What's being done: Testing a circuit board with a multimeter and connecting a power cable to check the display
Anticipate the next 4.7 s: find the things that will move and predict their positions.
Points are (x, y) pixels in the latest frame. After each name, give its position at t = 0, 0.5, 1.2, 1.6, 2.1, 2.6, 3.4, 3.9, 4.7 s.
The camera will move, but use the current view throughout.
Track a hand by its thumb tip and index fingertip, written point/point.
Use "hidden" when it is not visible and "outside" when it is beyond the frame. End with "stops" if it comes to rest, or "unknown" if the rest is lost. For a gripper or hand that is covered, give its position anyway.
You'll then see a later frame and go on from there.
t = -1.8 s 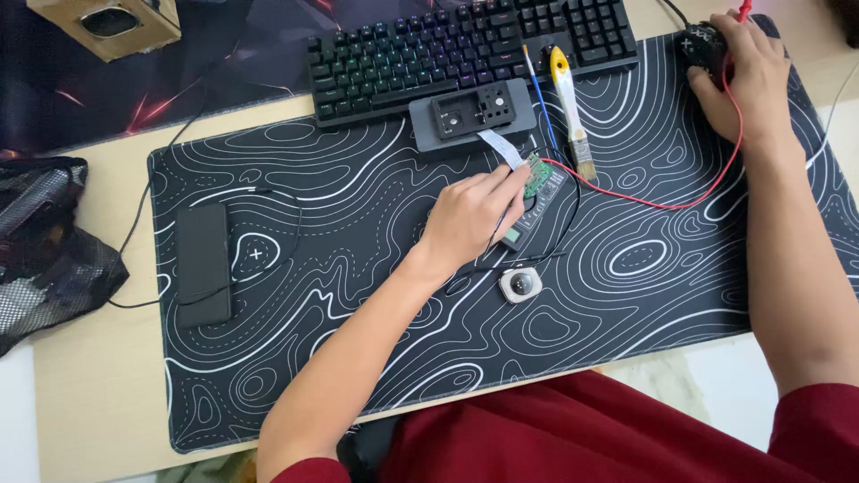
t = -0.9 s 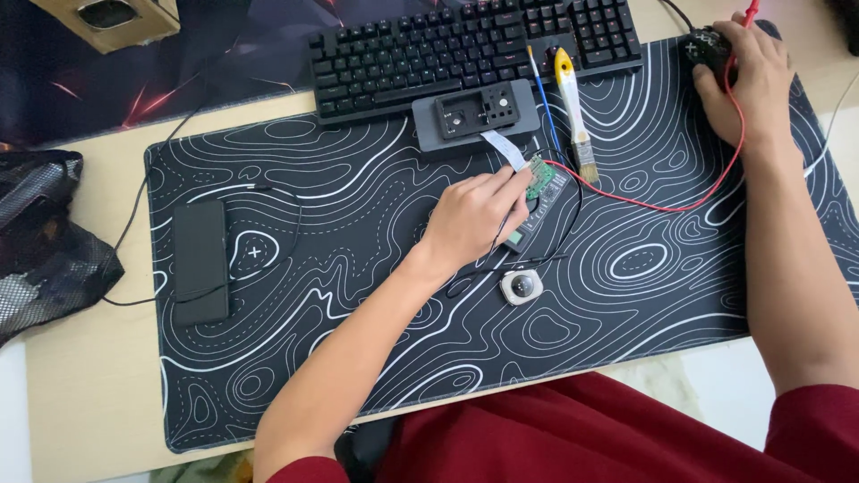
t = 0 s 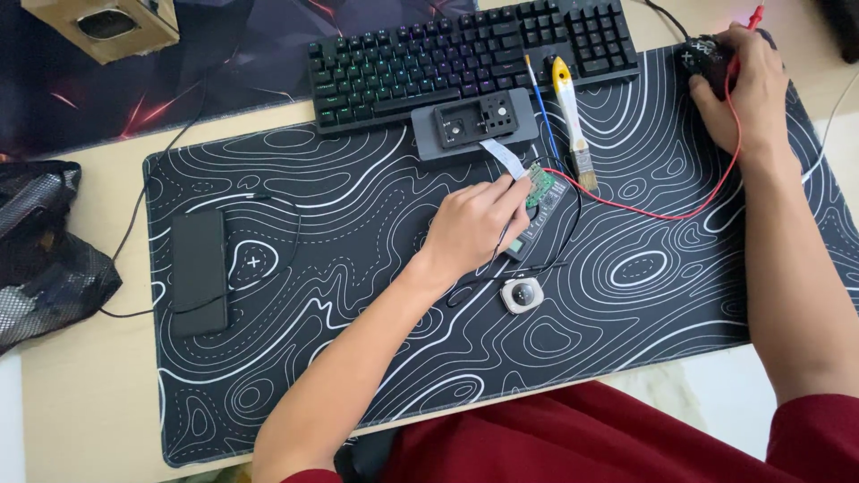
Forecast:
red multimeter probe: (749, 30) (603, 160) (573, 164) (574, 163) (570, 162) (567, 161) (569, 164) stops
right hand: (697, 85)/(721, 38) (568, 166)/(562, 152) (559, 162)/(554, 181) (559, 158)/(551, 171) (555, 158)/(547, 169) (553, 156)/(548, 169) (554, 163)/(546, 170) stops

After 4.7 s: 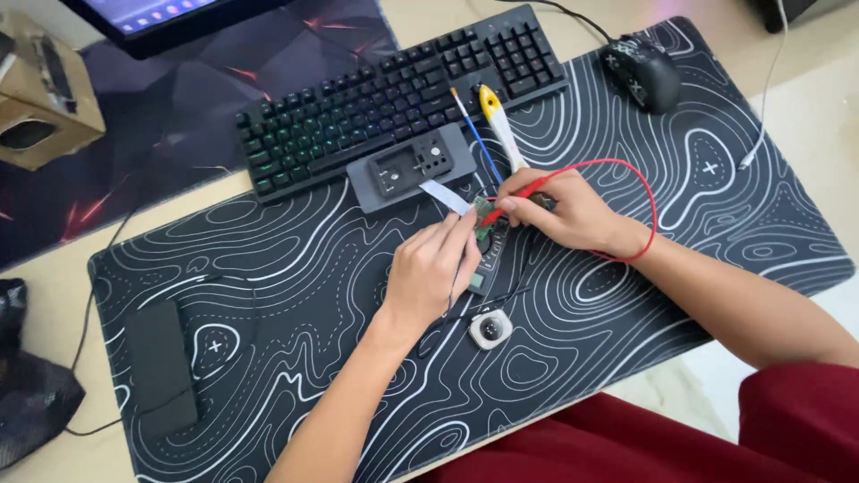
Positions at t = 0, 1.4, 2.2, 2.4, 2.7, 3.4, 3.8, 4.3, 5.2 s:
red multimeter probe: (518, 197) (519, 198) (518, 200) (546, 163) (651, 39) (648, 60) (648, 66) (650, 63) (657, 54)
black multimeter probe: (459, 264) (459, 265) (462, 265) (460, 265) (463, 264) (460, 233) (464, 236) stops
right hand: (502, 200)/(497, 206) (507, 202)/(497, 204) (507, 201)/(498, 206) (528, 169)/(517, 167) (620, 81)/(631, 36) (635, 93)/(628, 73) (637, 95)/(629, 75) (637, 92)/(629, 70) (642, 90)/(641, 57)

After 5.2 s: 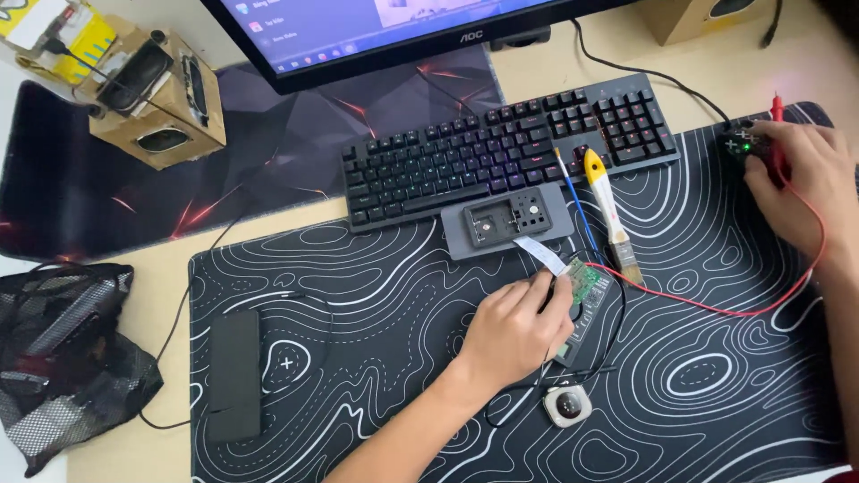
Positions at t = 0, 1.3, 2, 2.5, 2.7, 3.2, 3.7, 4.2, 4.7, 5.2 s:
red multimeter probe: (777, 130) (785, 128) (781, 123) (762, 130) (762, 130) (763, 128) (761, 129) (690, 218) (671, 234) (789, 130)
black computer mouse: (752, 148) (754, 147) (756, 143) (743, 152) (744, 152) (747, 147) (745, 148) (762, 162) (762, 162) (767, 137)
right hand: (754, 165)/(757, 130) (752, 163)/(761, 126) (753, 158)/(757, 123) (745, 168)/(736, 138) (747, 168)/(736, 138) (750, 161)/(738, 135) (746, 162)/(735, 135) (671, 221)/(651, 219) (642, 245)/(632, 230) (763, 158)/(766, 117)

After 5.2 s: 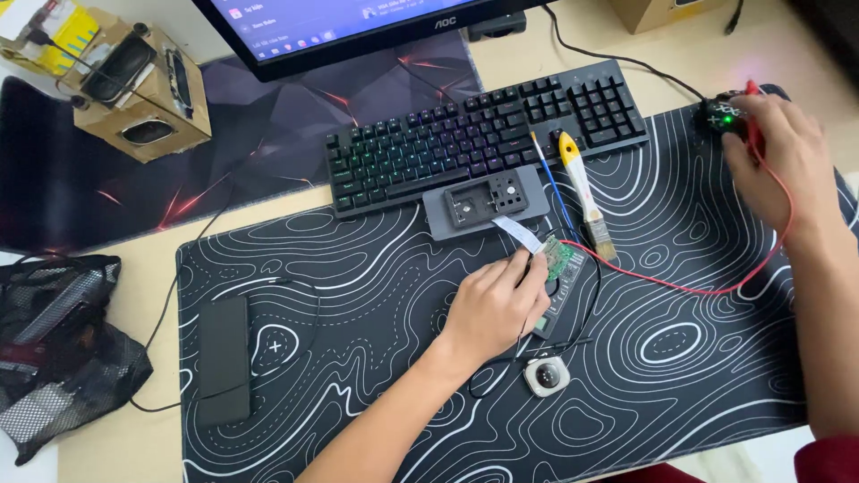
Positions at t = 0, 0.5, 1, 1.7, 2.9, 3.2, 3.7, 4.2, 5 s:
red multimeter probe: (753, 115) (738, 126) (709, 156) (597, 249) stops
right hand: (730, 143)/(732, 103) (716, 149)/(720, 115) (691, 155)/(674, 146) (582, 253)/(570, 252) (576, 257)/(560, 254) stops

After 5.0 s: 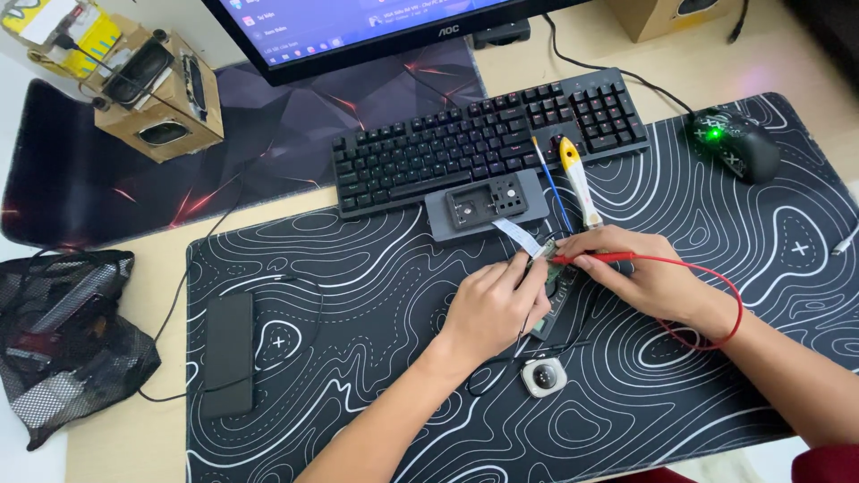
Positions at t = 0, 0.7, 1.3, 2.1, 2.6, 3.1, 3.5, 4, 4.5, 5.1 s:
red multimeter probe: (595, 258) (595, 256) (766, 142) (763, 118) (761, 119) (758, 122) (756, 129) (758, 122) (756, 110) (587, 256)
black computer mouse: (734, 146) (734, 146) (734, 146) (725, 138) (726, 139) (721, 132) (719, 138) (724, 141) (721, 137) (728, 147)
right hand: (575, 258)/(560, 253) (576, 257)/(561, 253) (748, 121)/(725, 123) (729, 151)/(732, 120) (729, 155)/(734, 121) (718, 152)/(729, 118) (717, 167)/(730, 118) (721, 160)/(729, 112) (715, 154)/(731, 103) (584, 258)/(570, 250)

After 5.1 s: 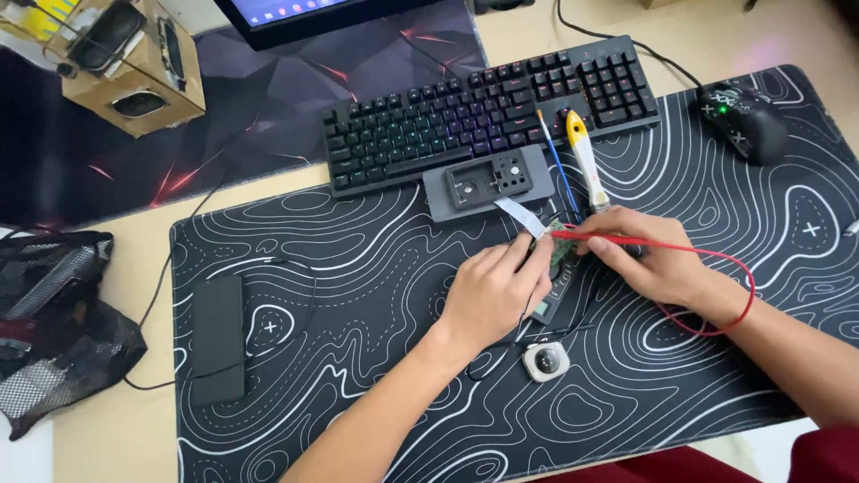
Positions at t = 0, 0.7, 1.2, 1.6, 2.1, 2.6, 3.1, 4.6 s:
left hand: (543, 262)/(547, 240) (543, 261)/(547, 242) (545, 261)/(549, 240) (542, 262)/(547, 242) (541, 263)/(546, 245) (539, 264)/(545, 244) (536, 267)/(542, 248) (559, 273)/(532, 243)

